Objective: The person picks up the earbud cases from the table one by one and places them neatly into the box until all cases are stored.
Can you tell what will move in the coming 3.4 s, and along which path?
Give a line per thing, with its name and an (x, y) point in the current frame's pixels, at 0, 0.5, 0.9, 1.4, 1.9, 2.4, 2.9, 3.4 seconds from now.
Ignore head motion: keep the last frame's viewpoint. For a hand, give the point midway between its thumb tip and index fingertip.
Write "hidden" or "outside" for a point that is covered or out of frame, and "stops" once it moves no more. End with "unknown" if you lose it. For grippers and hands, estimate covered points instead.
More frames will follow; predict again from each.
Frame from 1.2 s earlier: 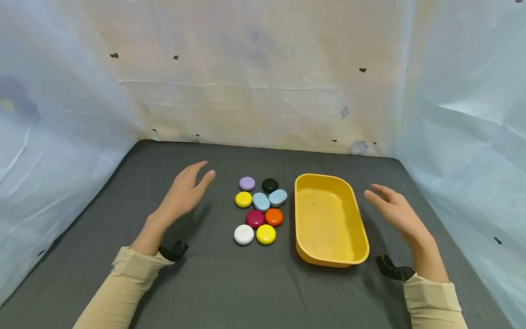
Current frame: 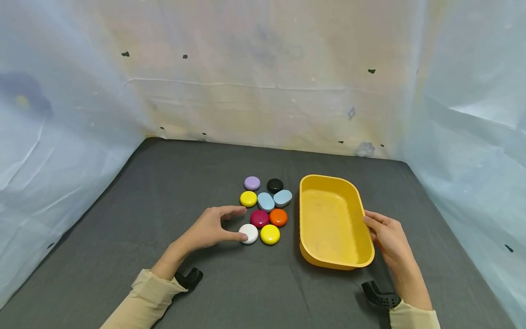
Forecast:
white round earbud case: (248, 234) (248, 234) (248, 234) (248, 233) (248, 233) (247, 231) (248, 220) (267, 201)
left hand: (243, 224) (246, 231) (246, 234) (245, 234) (246, 234) (245, 234) (246, 222) (265, 204)

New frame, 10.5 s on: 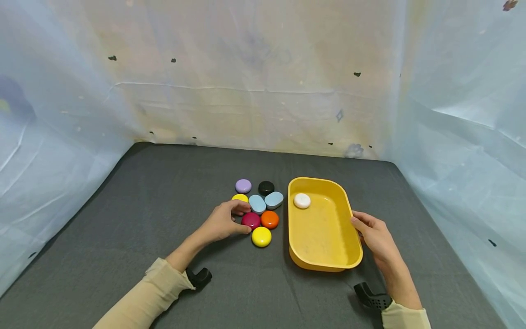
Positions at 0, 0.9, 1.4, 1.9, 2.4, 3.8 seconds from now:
magenta round earbud case: (251, 220) (251, 221) (251, 221) (250, 220) (248, 214) (283, 193)
left hand: (247, 219) (249, 221) (249, 221) (248, 220) (246, 215) (281, 194)

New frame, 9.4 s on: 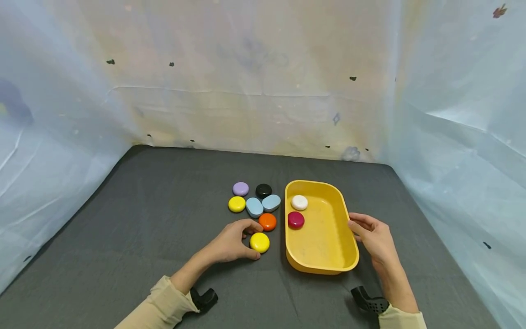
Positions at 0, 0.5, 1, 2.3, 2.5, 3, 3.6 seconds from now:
yellow round earbud case: (260, 242) (260, 242) (259, 239) (281, 204) (291, 200) (309, 200) (309, 205)
left hand: (258, 243) (259, 243) (258, 240) (281, 207) (290, 202) (308, 202) (311, 197)

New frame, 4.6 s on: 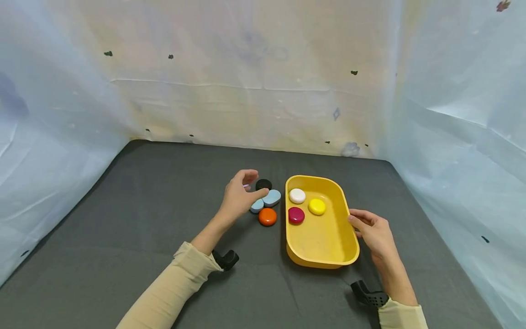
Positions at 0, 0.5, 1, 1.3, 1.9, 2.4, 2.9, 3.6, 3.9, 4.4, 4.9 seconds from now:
left hand: (259, 182) (249, 185) (240, 187) (238, 190) (237, 192) (237, 193) (237, 195) (237, 199) stops

